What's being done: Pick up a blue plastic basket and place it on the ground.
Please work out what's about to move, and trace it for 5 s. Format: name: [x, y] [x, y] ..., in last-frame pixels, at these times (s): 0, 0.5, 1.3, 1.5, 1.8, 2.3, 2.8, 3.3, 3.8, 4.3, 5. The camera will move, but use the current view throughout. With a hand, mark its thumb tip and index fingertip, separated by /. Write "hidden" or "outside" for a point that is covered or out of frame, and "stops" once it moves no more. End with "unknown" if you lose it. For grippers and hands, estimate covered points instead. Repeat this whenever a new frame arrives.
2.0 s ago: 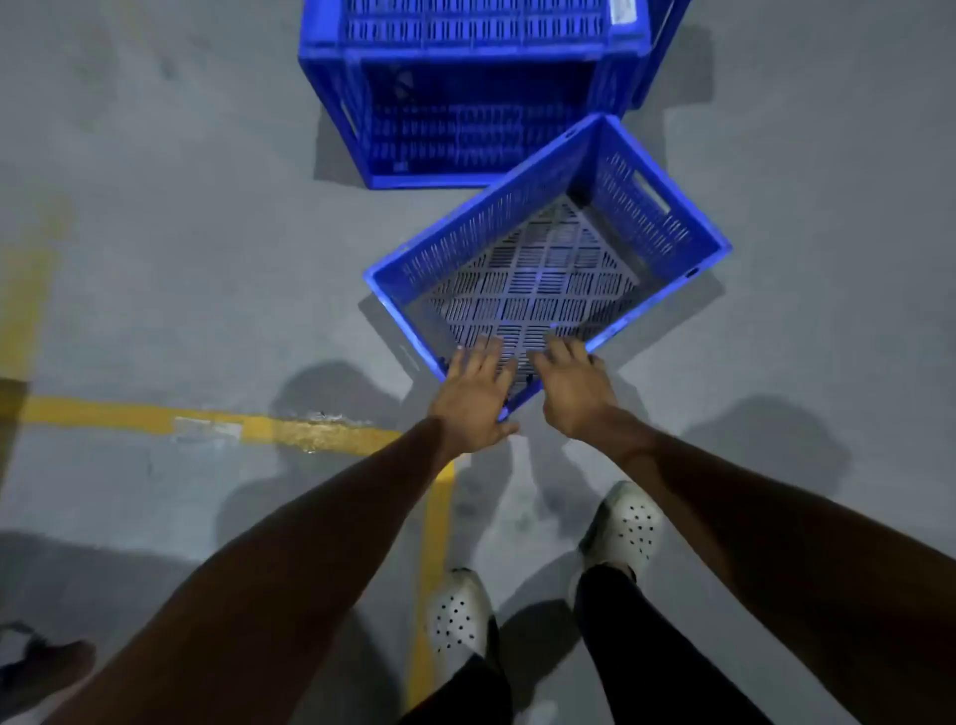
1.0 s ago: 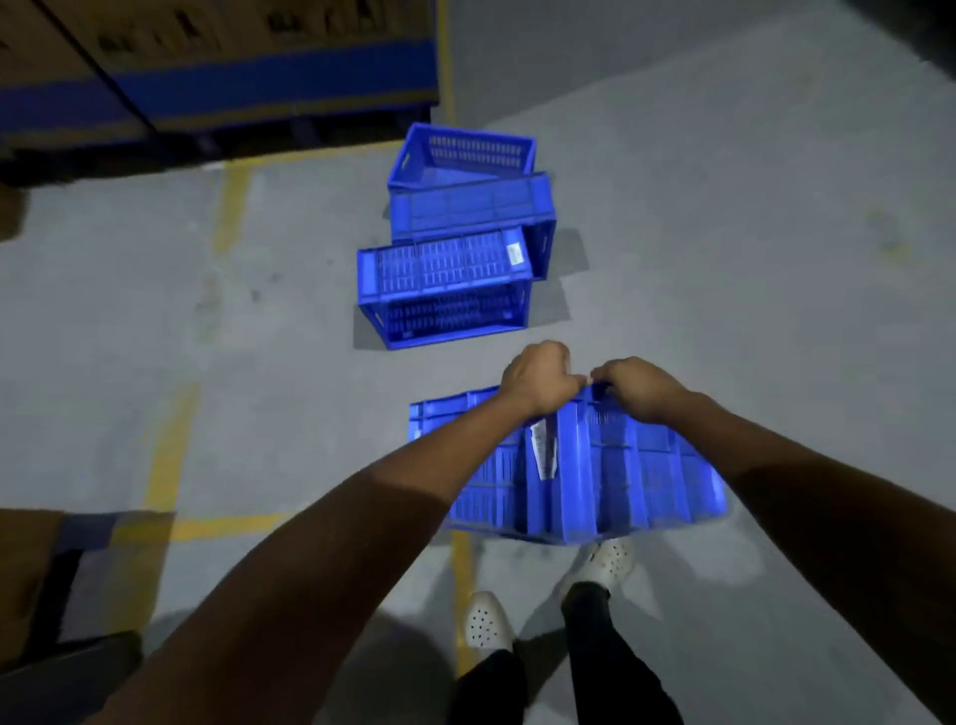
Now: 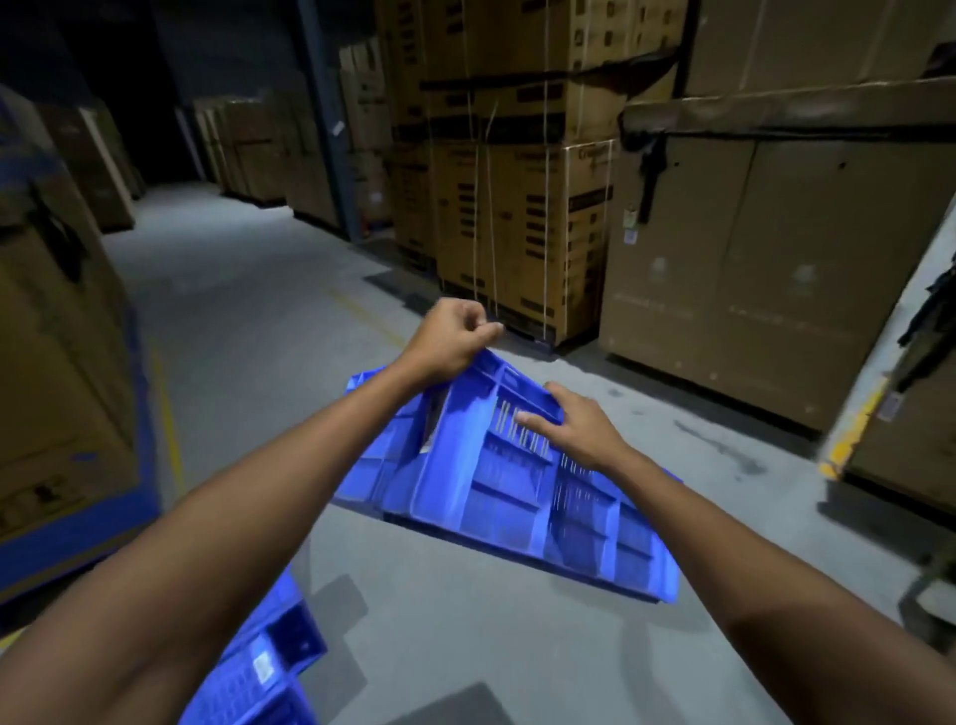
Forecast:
blue plastic basket: [500, 475] [583, 410] [598, 331] [606, 319] [604, 310] [624, 301] [644, 328] [651, 399] [652, 413] stops
left hand: [495, 327]/[476, 339] [557, 332]/[547, 335] [604, 301]/[612, 280] [620, 287]/[610, 275] [625, 285]/[621, 273] [625, 291]/[630, 281] [638, 324]/[643, 320] [643, 402]/[646, 400] [640, 420]/[649, 414] [653, 427]/[654, 411] [662, 298]/[659, 286]
right hand: [518, 409]/[534, 409] [554, 337]/[598, 355] [606, 284]/[643, 291] [617, 274]/[650, 281] [664, 299]/[678, 291] [664, 295]/[671, 290] [675, 333]/[682, 329] [674, 421]/[676, 416] [678, 435]/[678, 432] [666, 439]/[678, 425] [669, 313]/[685, 297]

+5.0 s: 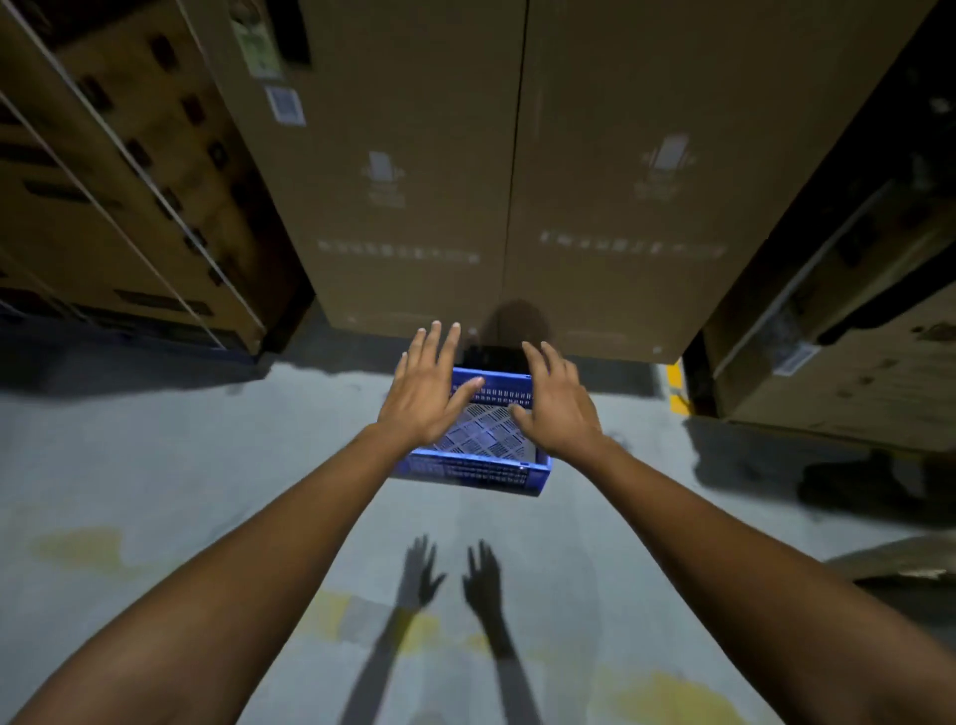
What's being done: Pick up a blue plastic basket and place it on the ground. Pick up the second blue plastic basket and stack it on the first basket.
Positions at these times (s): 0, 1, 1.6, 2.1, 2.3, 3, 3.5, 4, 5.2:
right hand: [511, 404]/[532, 340] outside unknown

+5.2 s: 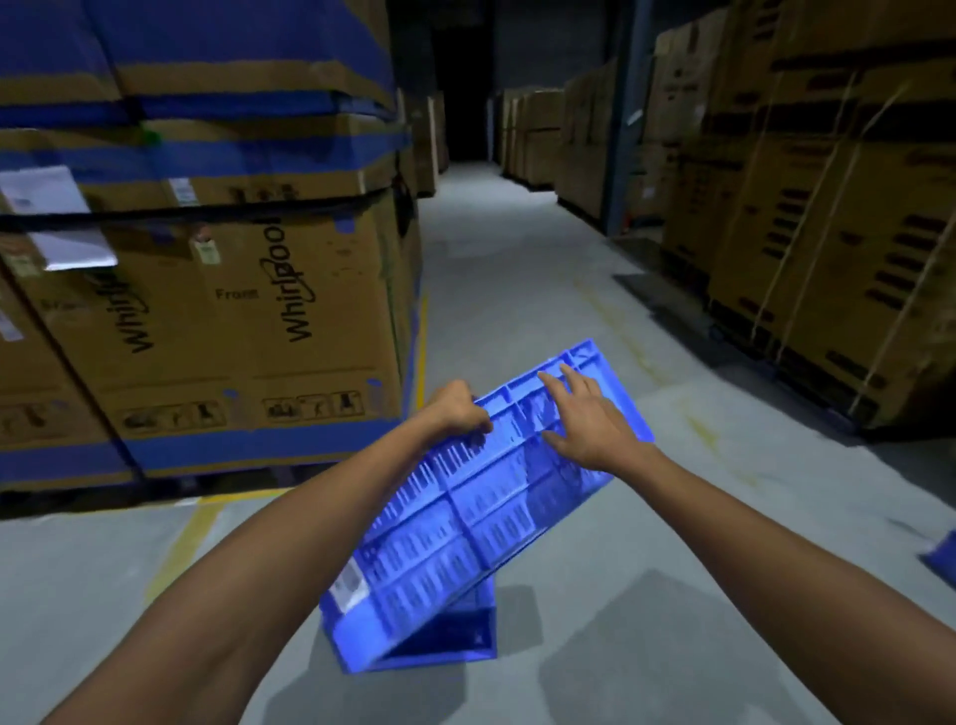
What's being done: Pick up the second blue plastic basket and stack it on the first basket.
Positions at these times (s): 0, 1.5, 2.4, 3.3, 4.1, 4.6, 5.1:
blue plastic basket: [481, 501] [834, 330] outside [955, 416] [955, 468] outside outside
left hand: [487, 428]/[480, 435] [862, 330]/[891, 297] outside [955, 448]/outside outside outside outside
right hand: [543, 433]/[546, 373] [908, 319]/[942, 321] outside outside outside outside outside

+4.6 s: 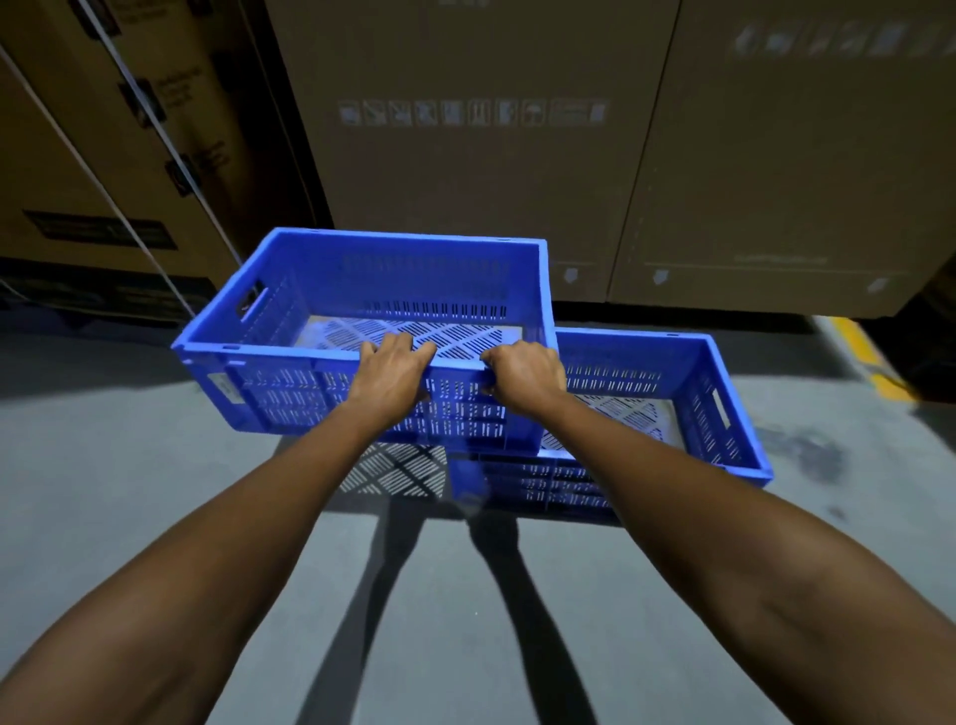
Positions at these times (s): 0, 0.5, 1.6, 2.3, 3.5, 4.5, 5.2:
blue plastic basket: [381, 338] [466, 347] [579, 351] [636, 352] [610, 367] stops
left hand: [427, 393]/[419, 364] [510, 402]/[509, 373] [621, 411]/[624, 375] [723, 395]/[670, 389] outside unknown
right hand: [490, 382]/[495, 376] [577, 393]/[586, 380] [693, 404]/[705, 389] [714, 415]/[747, 400] [865, 19]/outside unknown

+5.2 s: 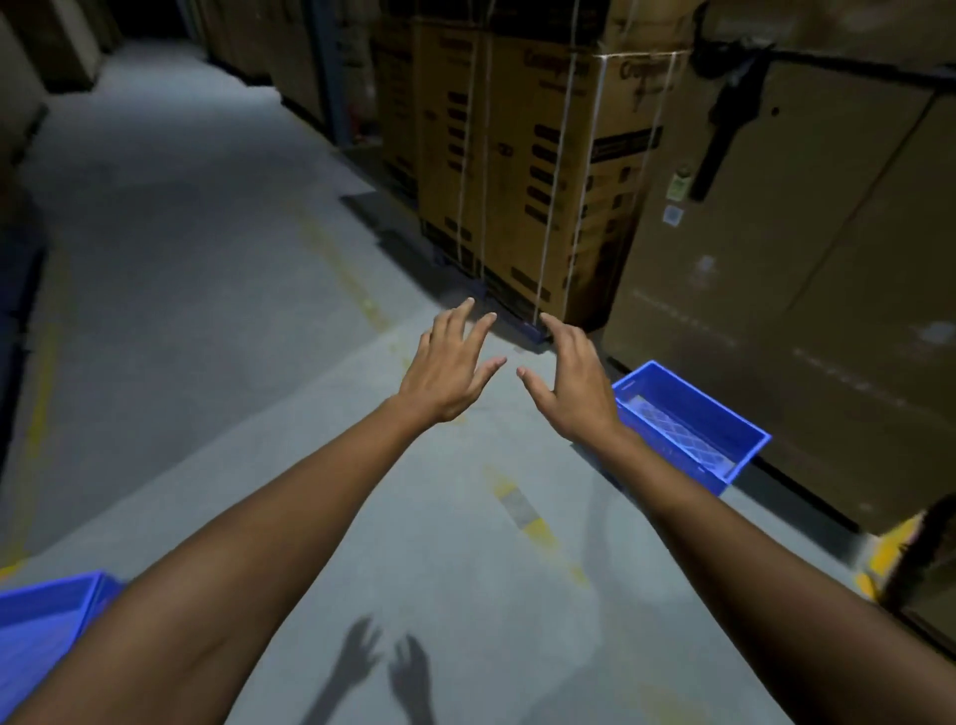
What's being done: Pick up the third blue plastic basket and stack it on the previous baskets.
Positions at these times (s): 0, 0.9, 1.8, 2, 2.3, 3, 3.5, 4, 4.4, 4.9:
left hand: [500, 356]/[487, 317] outside outside outside outside outside outside outside outside outside
right hand: [520, 366]/[546, 315] outside outside outside outside outside outside outside outside outside

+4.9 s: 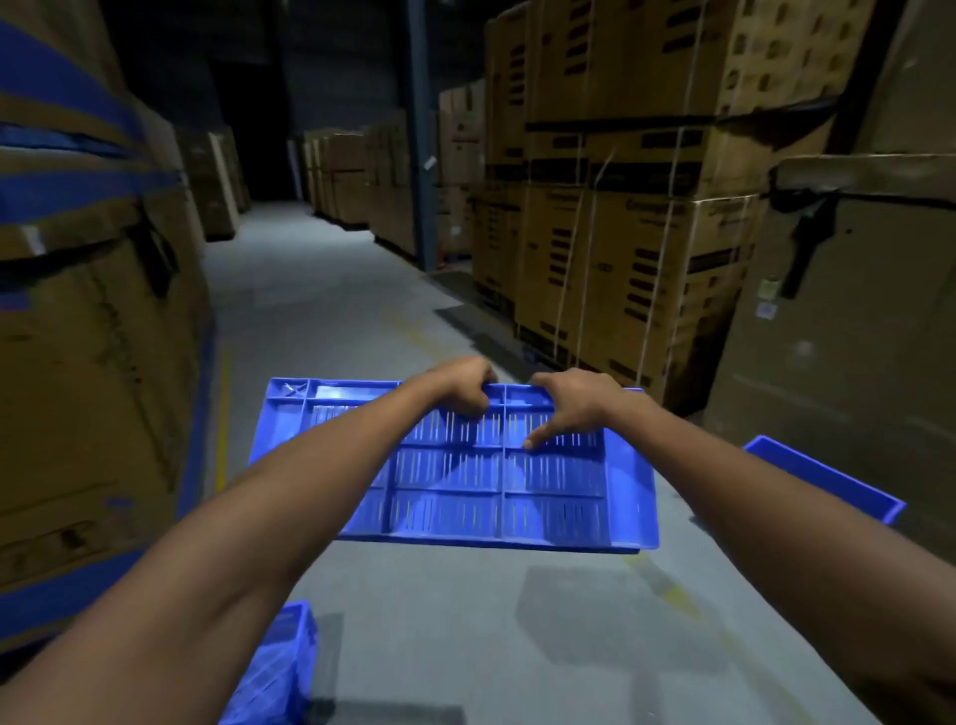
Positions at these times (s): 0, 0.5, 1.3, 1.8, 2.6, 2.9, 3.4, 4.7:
blue plastic basket: [456, 466] [612, 410] [705, 321] [751, 302] [705, 388] [705, 408] [711, 415] [753, 435]
left hand: [472, 407]/[485, 409] [622, 367]/[632, 366] [713, 331]/[722, 317] [758, 334]/[762, 321] [714, 408]/[716, 404] [715, 423]/[718, 419] [720, 426]/[726, 422] [769, 451]/[774, 445]
right hand: [520, 446]/[528, 393] [689, 411]/[697, 394] [750, 339]/[773, 327] [782, 336]/[791, 332] [726, 413]/[733, 410] [727, 430]/[733, 427] [733, 432]/[738, 427] [781, 458]/[792, 454]

